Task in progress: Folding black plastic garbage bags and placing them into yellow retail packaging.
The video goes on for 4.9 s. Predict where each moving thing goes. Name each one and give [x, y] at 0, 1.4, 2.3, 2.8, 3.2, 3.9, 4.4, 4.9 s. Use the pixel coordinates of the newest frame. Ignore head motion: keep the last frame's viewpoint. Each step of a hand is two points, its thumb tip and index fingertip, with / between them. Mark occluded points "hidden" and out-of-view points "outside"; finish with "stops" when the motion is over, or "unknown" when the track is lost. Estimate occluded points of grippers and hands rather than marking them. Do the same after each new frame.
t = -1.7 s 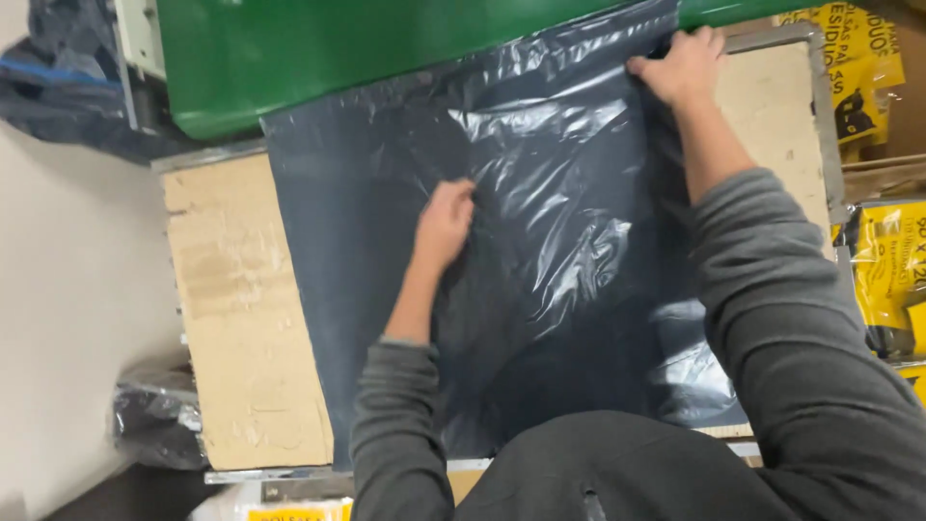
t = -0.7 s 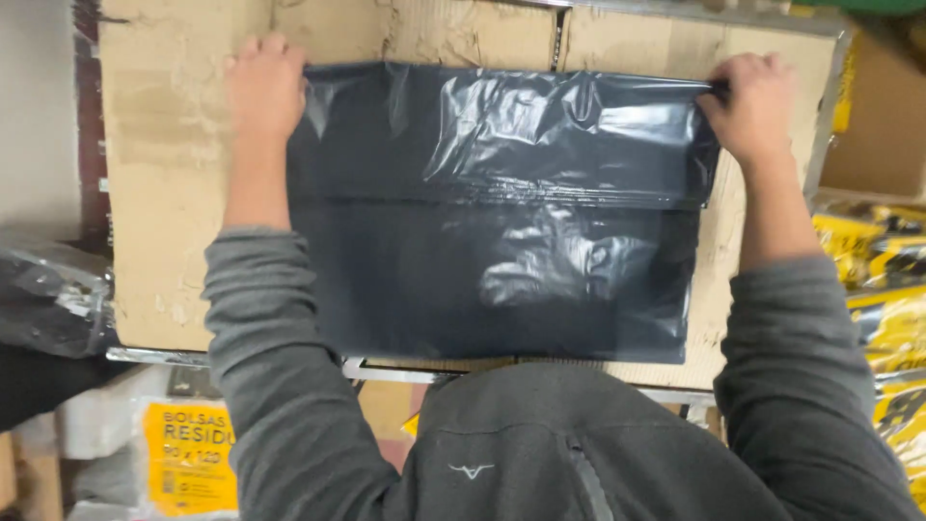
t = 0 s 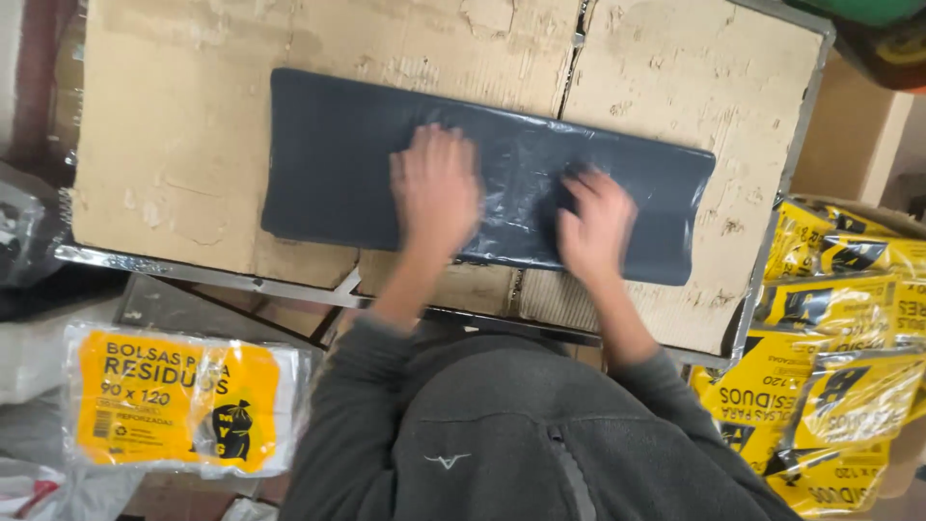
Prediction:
bunch of black garbage bags: [489, 177] [562, 220] hidden hidden hidden [529, 280] [482, 263] [489, 253]
yellow printed retail sleeve: [181, 401] [181, 401] [181, 401] [128, 372] [55, 404] [256, 116] [259, 123] [269, 124]
left hand: [465, 173]/[453, 144] [457, 209]/[453, 223] [315, 340]/[312, 328] [233, 379]/[229, 379] [48, 398]/[47, 390] [366, 221]/[353, 194] [348, 199]/[345, 188] [333, 219]/[328, 192]
right hand: [567, 217]/[575, 189] [563, 284]/[527, 274] unknown

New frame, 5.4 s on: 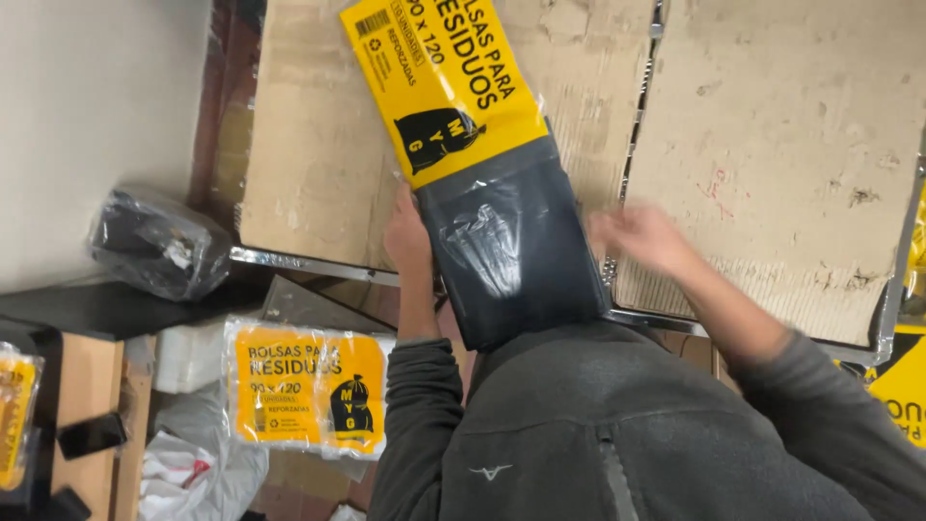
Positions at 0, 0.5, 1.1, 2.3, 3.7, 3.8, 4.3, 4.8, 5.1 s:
bunch of black garbage bags: [509, 243] [527, 260] hidden hidden hidden hidden hidden hidden hidden
bunch of black garbage bags: hidden hidden hidden hidden outside outside [683, 123] [701, 63] [676, 68]
yellow printed retail sleeve: [444, 75] [511, 134] [878, 91] outside stops
left hand: [413, 206]/[405, 183] [448, 278]/[457, 248] [652, 252]/[665, 235] [730, 143]/[728, 134] [535, 56]/[545, 57] [529, 108]/[537, 103] [432, 88]/[432, 74] [499, 68]/[458, 63] [463, 208]/[444, 212]
right hand: [590, 230]/[594, 229] [594, 221]/[601, 218] [690, 213]/[654, 215] outside [810, 194]/[820, 182] [817, 178]/[861, 144] [862, 317]/[870, 311] [894, 107]/[878, 116] [876, 218]/[875, 221]

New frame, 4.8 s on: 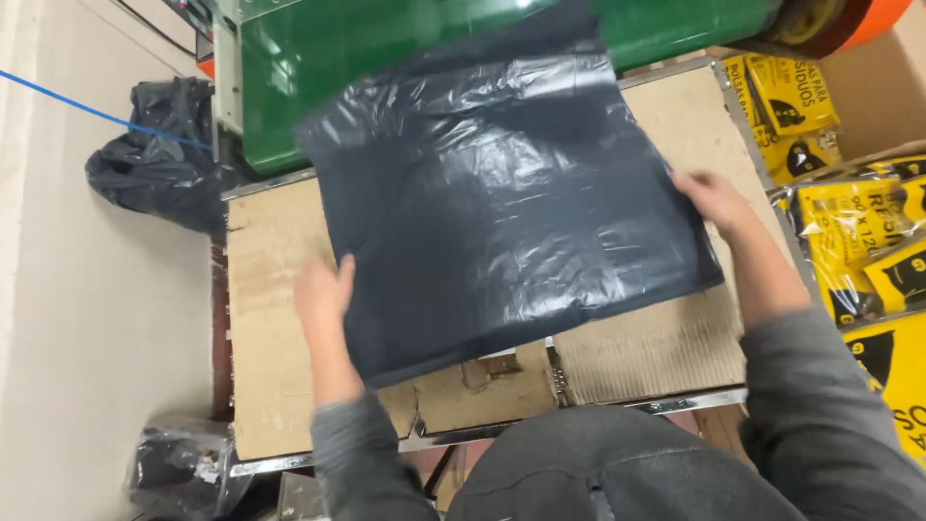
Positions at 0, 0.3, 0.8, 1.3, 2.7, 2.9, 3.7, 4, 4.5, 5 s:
bunch of black garbage bags: [506, 203] [501, 206] [517, 241] [533, 247] [532, 244] [530, 272] [514, 319] [531, 309] [611, 279] [566, 328]
left hand: [351, 259]/[324, 264] [377, 364]/[367, 371] [528, 320]/[508, 282] [541, 261]/[533, 218] [355, 267]/[352, 259] [392, 370]/[393, 357] [428, 408]/[386, 358] [441, 410]/[438, 404] [502, 296]/[507, 306] [516, 312]/[484, 303]
right hand: [675, 180]/[679, 185] [720, 264]/[725, 265] [610, 383]/[596, 340] [649, 114]/[687, 82] [751, 166]/[751, 159] [734, 294]/[726, 283] [629, 289]/[659, 248] [494, 401]/[477, 357] [615, 357]/[591, 357] [641, 374]/[648, 366]

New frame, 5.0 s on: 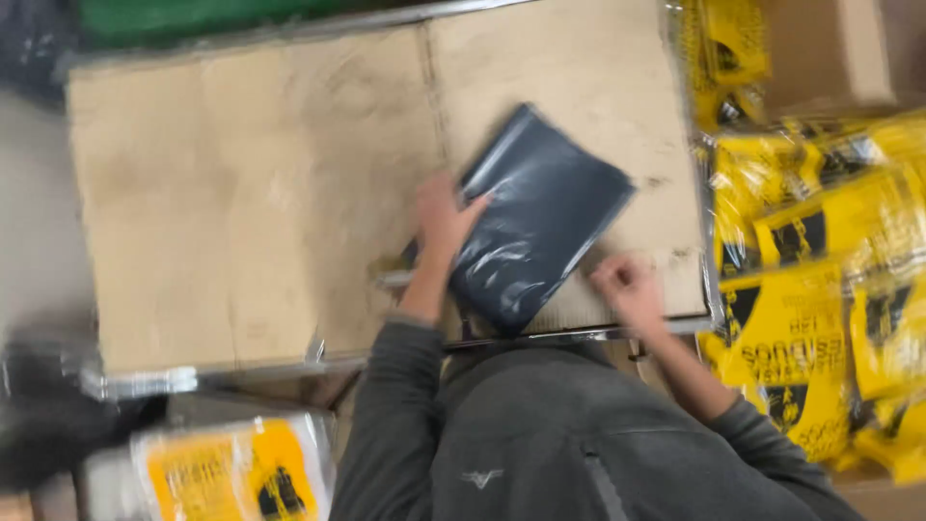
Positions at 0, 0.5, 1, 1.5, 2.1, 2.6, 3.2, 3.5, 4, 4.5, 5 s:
bunch of black garbage bags: [532, 214] [573, 187] [581, 197] [591, 214] [521, 252] [474, 230] [415, 255] [389, 270] [382, 259] [451, 255] hidden
yellow printed retail sleeve: [231, 475] [231, 475] outside [28, 518] [222, 147] [136, 243] [100, 230] [85, 197] [130, 195] [438, 152] [869, 24]
left hand: [485, 191]/[451, 177] [372, 348]/[367, 340] [293, 437]/[287, 439] [197, 386]/[198, 374] [373, 195]/[359, 186] [336, 266]/[309, 235] [284, 275]/[275, 271] [269, 268]/[248, 251] [301, 290]/[278, 260] [390, 267]/[384, 239] [638, 223]/[649, 212]
right hand: [595, 265]/[601, 259] [635, 160]/[635, 152] [648, 190]/[641, 181] [655, 213]/[651, 191] [590, 236]/[584, 225] [533, 205]/[526, 198] [481, 270]/[494, 271] [401, 173]/[405, 165] [370, 167]/[374, 163] [518, 212]/[515, 209] [608, 158]/[580, 162]

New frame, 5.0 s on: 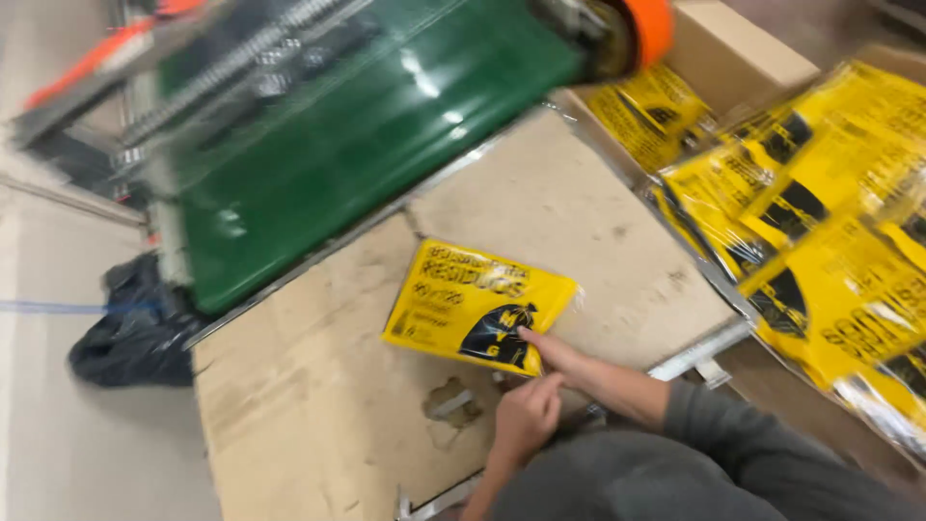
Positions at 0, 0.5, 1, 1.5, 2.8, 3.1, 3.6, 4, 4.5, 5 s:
bunch of black garbage bags: hidden hidden hidden [322, 92] [453, 425] [448, 336] [459, 365] [474, 402] [469, 375] [500, 353]
yellow printed retail sleeve: [480, 307] [823, 179] [849, 32] [680, 113] stops
left hand: [551, 389]/[555, 375] [510, 314]/[512, 309] [502, 303]/[499, 296] [402, 273]/[406, 268] outside/[236, 507] [250, 413]/[230, 395] outside outside [462, 429]/[433, 403] [400, 344]/[390, 338]
right hand: [523, 326]/[509, 336] [923, 182]/[900, 194] [865, 63]/[853, 63] [755, 225]/[755, 229] [684, 480]/[681, 472] [573, 271]/[572, 274] [664, 365]/[665, 361] [614, 507]/[597, 472] [546, 396]/[523, 363] [517, 202]/[537, 173]

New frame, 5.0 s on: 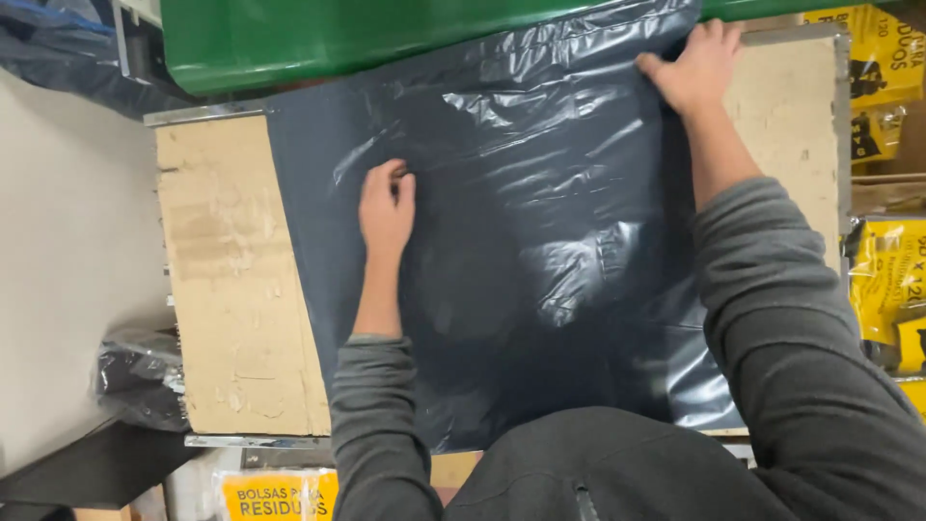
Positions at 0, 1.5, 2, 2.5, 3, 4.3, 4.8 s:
bunch of black garbage bags: [499, 232] [499, 257] [492, 278] [497, 262] [517, 305] hidden hidden
yellow printed retail sleeve: [282, 499] [282, 499] [282, 499] [282, 499] [282, 499] [282, 499] [261, 493]
left hand: [407, 180]/[396, 164] [276, 266]/[265, 265] [407, 347]/[397, 318] [356, 344]/[309, 308] [460, 413]/[455, 399] [419, 459]/[417, 443] [343, 476]/[337, 475]
right hand: [642, 66]/[693, 38] [759, 217]/[759, 216] [561, 352]/[581, 321] [638, 276]/[685, 237] [483, 406]/[467, 374] unknown

